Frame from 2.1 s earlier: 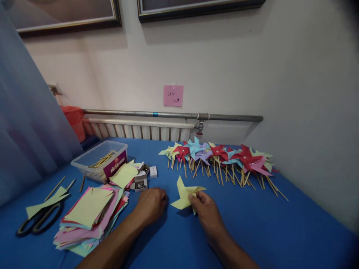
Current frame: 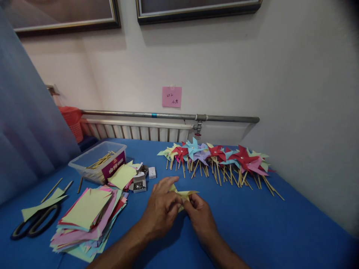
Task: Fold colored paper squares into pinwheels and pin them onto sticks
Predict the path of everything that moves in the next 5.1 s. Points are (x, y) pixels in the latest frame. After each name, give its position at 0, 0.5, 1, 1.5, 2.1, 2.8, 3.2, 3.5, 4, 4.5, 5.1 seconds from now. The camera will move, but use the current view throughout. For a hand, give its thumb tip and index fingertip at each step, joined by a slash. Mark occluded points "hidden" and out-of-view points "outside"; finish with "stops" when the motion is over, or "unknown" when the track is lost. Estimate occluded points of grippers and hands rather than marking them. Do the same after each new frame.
right hand: (180, 197)/(183, 205) (179, 199)/(181, 206) (178, 199)/(180, 205) (178, 200)/(179, 202) (177, 200)/(178, 202) (177, 199)/(176, 199) (177, 199)/(179, 202) (177, 200)/(179, 204) (177, 199)/(180, 203) (176, 199)/(177, 199) (177, 200)/(179, 202)

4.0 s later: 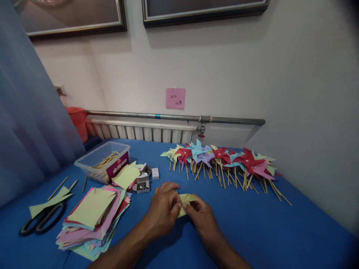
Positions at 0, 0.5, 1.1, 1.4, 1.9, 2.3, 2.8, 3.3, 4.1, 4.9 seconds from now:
left hand: (176, 204)/(179, 207) (176, 205)/(179, 207) (175, 204)/(179, 207) (175, 204)/(179, 207) (175, 203)/(178, 207) (174, 191)/(173, 189) (188, 204)/(185, 199) (190, 203)/(184, 201) (192, 206)/(187, 205) (188, 204)/(185, 203)
right hand: (181, 201)/(183, 205) (180, 201)/(181, 201) (181, 202)/(183, 204) (179, 203)/(182, 206) (179, 202)/(182, 204) (184, 197)/(182, 194) (182, 199)/(180, 200) stops

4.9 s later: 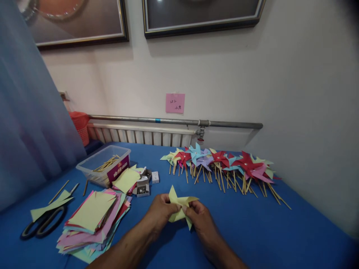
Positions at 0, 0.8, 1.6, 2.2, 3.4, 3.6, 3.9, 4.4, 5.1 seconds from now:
yellow paper pinwheel: (180, 206) (182, 206) (192, 199) (190, 201) (183, 204) stops
wooden stick: hidden hidden (138, 174) (163, 191) (173, 206) stops
metal thumbtack: (181, 207) (183, 206) (192, 199) (190, 201) hidden hidden hidden hidden hidden
left hand: (187, 206)/(185, 206) (106, 164)/(98, 162) (141, 173)/(140, 177) (167, 186)/(169, 195) (174, 206)/(177, 212) stops
right hand: (181, 203)/(180, 205) (182, 202)/(181, 202) (190, 196)/(191, 198) (189, 197)/(189, 197) (184, 202)/(186, 203) (185, 202)/(186, 203) (184, 203)/(185, 205) (184, 203)/(186, 205) (184, 203)/(184, 201)

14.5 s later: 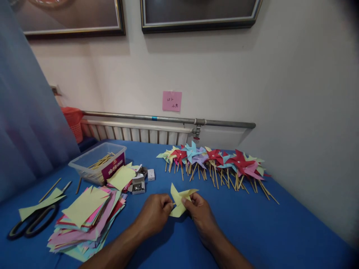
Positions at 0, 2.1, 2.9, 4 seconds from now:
yellow paper pinwheel: (181, 200) (172, 183) (175, 179) (175, 180)
wooden stick: (172, 204) (164, 208) (173, 204) (174, 202)
left hand: (172, 203)/(171, 212) (175, 195)/(169, 199) (177, 198)/(174, 199) (175, 206)/(174, 205)
right hand: (179, 196)/(180, 196) (177, 198)/(179, 205) (171, 211)/(173, 219) (172, 211)/(173, 218)

